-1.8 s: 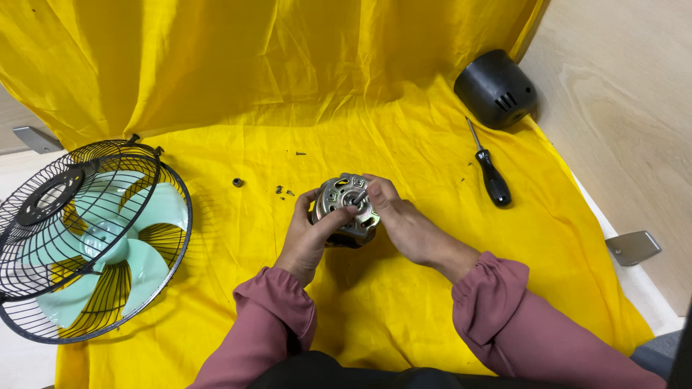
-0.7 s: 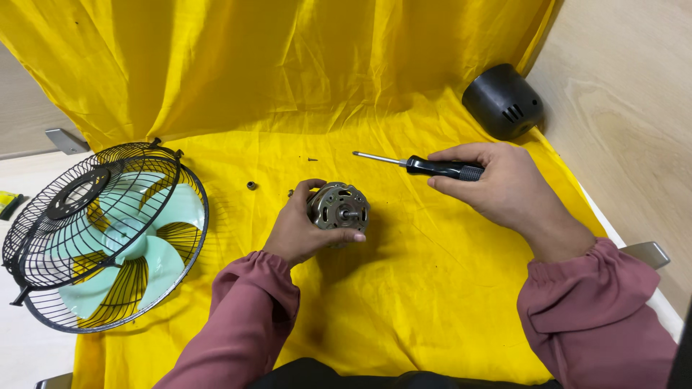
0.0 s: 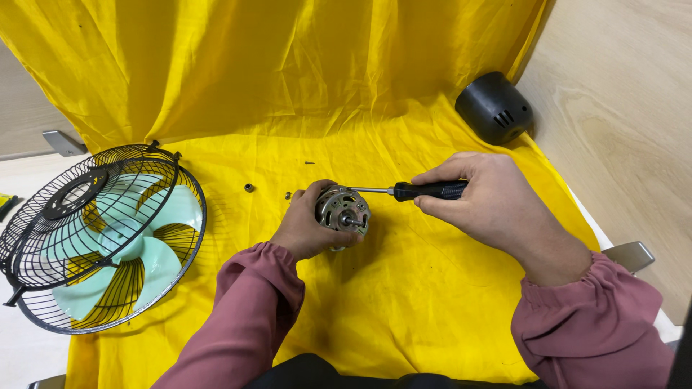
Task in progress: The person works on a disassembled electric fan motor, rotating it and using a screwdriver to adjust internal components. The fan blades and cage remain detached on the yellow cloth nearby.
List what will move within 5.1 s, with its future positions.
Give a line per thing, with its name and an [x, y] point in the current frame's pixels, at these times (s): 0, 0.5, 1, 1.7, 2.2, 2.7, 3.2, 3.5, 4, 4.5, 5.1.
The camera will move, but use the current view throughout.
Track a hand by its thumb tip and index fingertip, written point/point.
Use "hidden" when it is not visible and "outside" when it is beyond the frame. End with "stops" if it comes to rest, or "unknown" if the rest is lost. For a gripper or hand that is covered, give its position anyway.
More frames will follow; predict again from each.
right hand: [424, 202]/[420, 181] [416, 204]/[410, 183] [405, 198]/[408, 183] [419, 182]/[427, 180] [428, 179]/[431, 181] [426, 192]/[429, 157] [419, 175]/[443, 155] [426, 192]/[425, 166] [433, 185]/[439, 180] [429, 196]/[447, 210] [417, 211]/[418, 209]

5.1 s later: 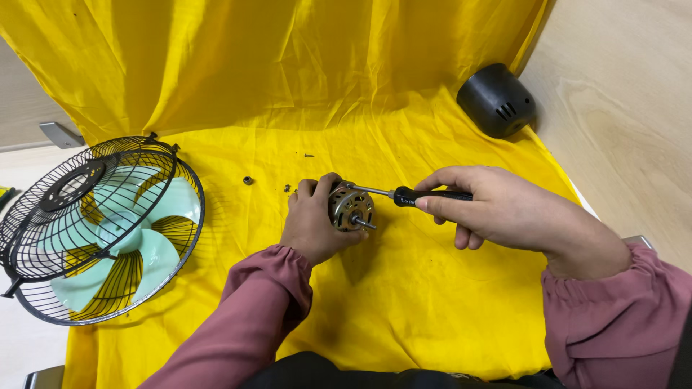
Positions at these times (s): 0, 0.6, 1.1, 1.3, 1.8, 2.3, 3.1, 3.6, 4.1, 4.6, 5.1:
metal fan motor: [349, 207] [350, 208] [348, 206] [349, 207] [346, 209] [343, 207] [308, 229] stops
black-handled screwdriver: [409, 197] [406, 208] [405, 204] [406, 208] [403, 201] [397, 195] [394, 221] [389, 225] [383, 227] stops
left hand: [363, 241]/[338, 179] [364, 238]/[336, 180] [365, 236]/[335, 180] [362, 239]/[337, 180] [361, 243]/[334, 177] [363, 234]/[326, 177] [335, 255]/[280, 214] [336, 246]/[286, 203] stops
right hand: [419, 204]/[420, 202] [411, 200]/[411, 211] [413, 203]/[405, 202] [414, 192]/[409, 210] [405, 211]/[404, 207] [400, 193]/[397, 204] [403, 231]/[386, 214] [393, 237]/[379, 217] [385, 238]/[373, 220] [392, 232]/[376, 224] [393, 226]/[380, 221]

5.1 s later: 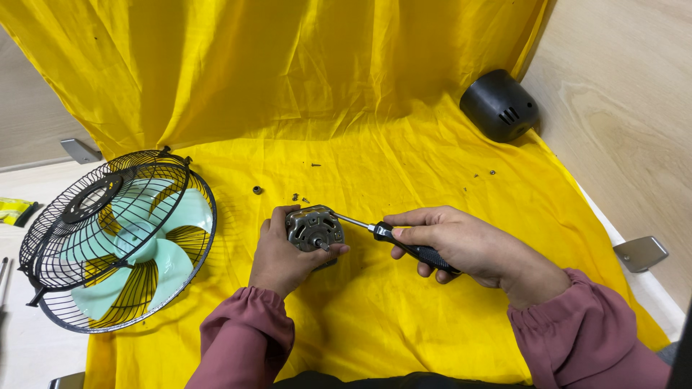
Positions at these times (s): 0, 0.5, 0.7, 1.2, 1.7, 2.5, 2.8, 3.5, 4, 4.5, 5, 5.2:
black-handled screwdriver: [388, 234] [377, 232] [385, 219] [382, 220] [380, 219] [389, 217] [383, 213] [384, 206] [388, 195] [382, 199] [376, 199] [371, 198]
left hand: [344, 253]/[293, 211] [346, 251]/[295, 212] [348, 254]/[298, 212] [341, 244]/[290, 217] [334, 258]/[301, 207] [336, 258]/[305, 214] [337, 253]/[303, 216] [336, 249]/[297, 217] [338, 253]/[305, 217] [335, 250]/[296, 217] stops
right hand: [396, 232]/[384, 226] [390, 256]/[378, 209] [406, 223]/[406, 196] [412, 239]/[398, 208] [402, 247]/[381, 209] [416, 222]/[417, 205] [408, 220]/[414, 200] [418, 204]/[422, 181] [434, 181]/[437, 149] [434, 183]/[433, 171] [426, 185]/[421, 172] [421, 196]/[414, 172]

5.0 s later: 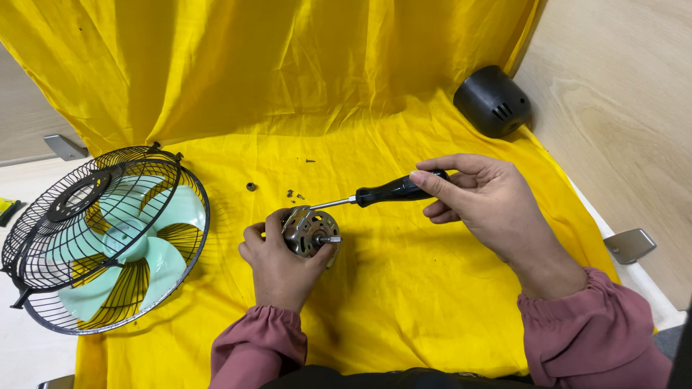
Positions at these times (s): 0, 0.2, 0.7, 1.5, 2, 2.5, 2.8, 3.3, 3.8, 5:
metal fan motor: [310, 232] [308, 232] [314, 239] [318, 241] [319, 240] [317, 241] [318, 240] [320, 243] [318, 249] [316, 235]
black-handled screwdriver: [374, 196] [370, 194] [374, 200] [382, 214] [379, 213] [383, 215] [383, 212] [386, 208] [356, 224] [380, 232]
left hand: [333, 246]/[287, 214] [327, 247]/[283, 215] [329, 254]/[291, 215] [332, 258]/[295, 217] [332, 258]/[296, 217] [330, 258]/[294, 218] [331, 257]/[290, 219] [333, 259]/[294, 220] [332, 265]/[294, 224] [328, 257]/[300, 209]
right hand: [424, 181]/[419, 169] [420, 192]/[412, 168] [420, 187]/[416, 181] [416, 197]/[424, 215] [405, 224]/[401, 187] [414, 227]/[411, 206] [411, 199]/[418, 201] [417, 203]/[416, 191] [384, 228]/[374, 221] [410, 236]/[399, 240]

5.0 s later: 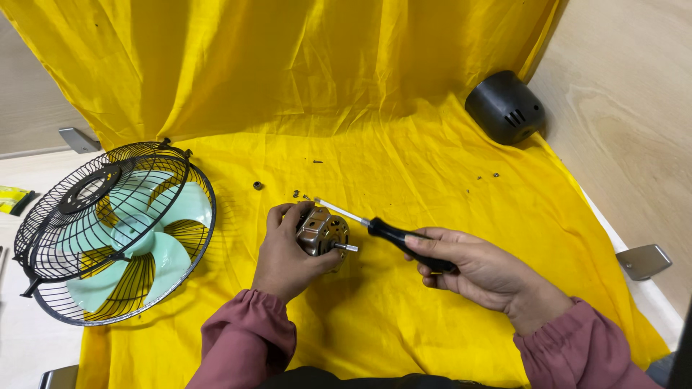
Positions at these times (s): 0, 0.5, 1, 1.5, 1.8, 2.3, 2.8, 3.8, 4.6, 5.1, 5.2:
black-handled screwdriver: [387, 231] [391, 225] [392, 225] [393, 223] [394, 221] [391, 216] [390, 217] [387, 219] [375, 228] [391, 245] [389, 245]
left hand: [334, 254]/[307, 206] [332, 252]/[307, 205] [332, 252]/[308, 204] [332, 251]/[308, 204] [333, 252]/[308, 204] [334, 252]/[307, 204] [332, 251]/[306, 204] [327, 253]/[302, 209] [337, 269]/[319, 214] [336, 262]/[315, 211] [336, 263]/[313, 212]
right hand: [418, 237]/[407, 240] [414, 237]/[402, 227] [416, 242]/[406, 224] [417, 238]/[407, 223] [420, 238]/[409, 217] [423, 239]/[405, 220] [414, 240]/[403, 214] [409, 237]/[398, 211] [392, 235]/[393, 212] [411, 266]/[407, 249] [407, 262]/[398, 251]

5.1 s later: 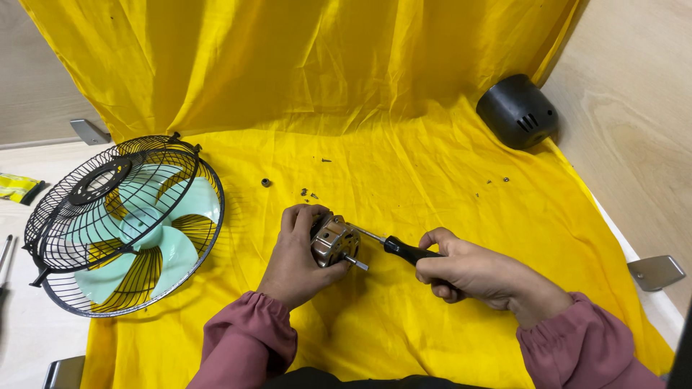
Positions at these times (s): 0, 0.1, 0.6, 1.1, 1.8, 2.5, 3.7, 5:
black-handled screwdriver: [400, 249] [397, 249] [418, 233] [414, 236] [393, 238] [394, 229] [392, 234] [391, 238]
left hand: [344, 264]/[324, 212] [343, 265]/[322, 213] [334, 258]/[312, 205] [332, 257]/[310, 205] [335, 257]/[314, 207] [335, 259]/[315, 208] [333, 261]/[310, 211] [332, 266]/[313, 211]
right hand: [419, 271]/[416, 253] [416, 267]/[406, 255] [429, 242]/[421, 261] [419, 237]/[405, 241] [399, 253]/[384, 225] [395, 247]/[384, 221] [405, 253]/[394, 228] [396, 241]/[387, 233]

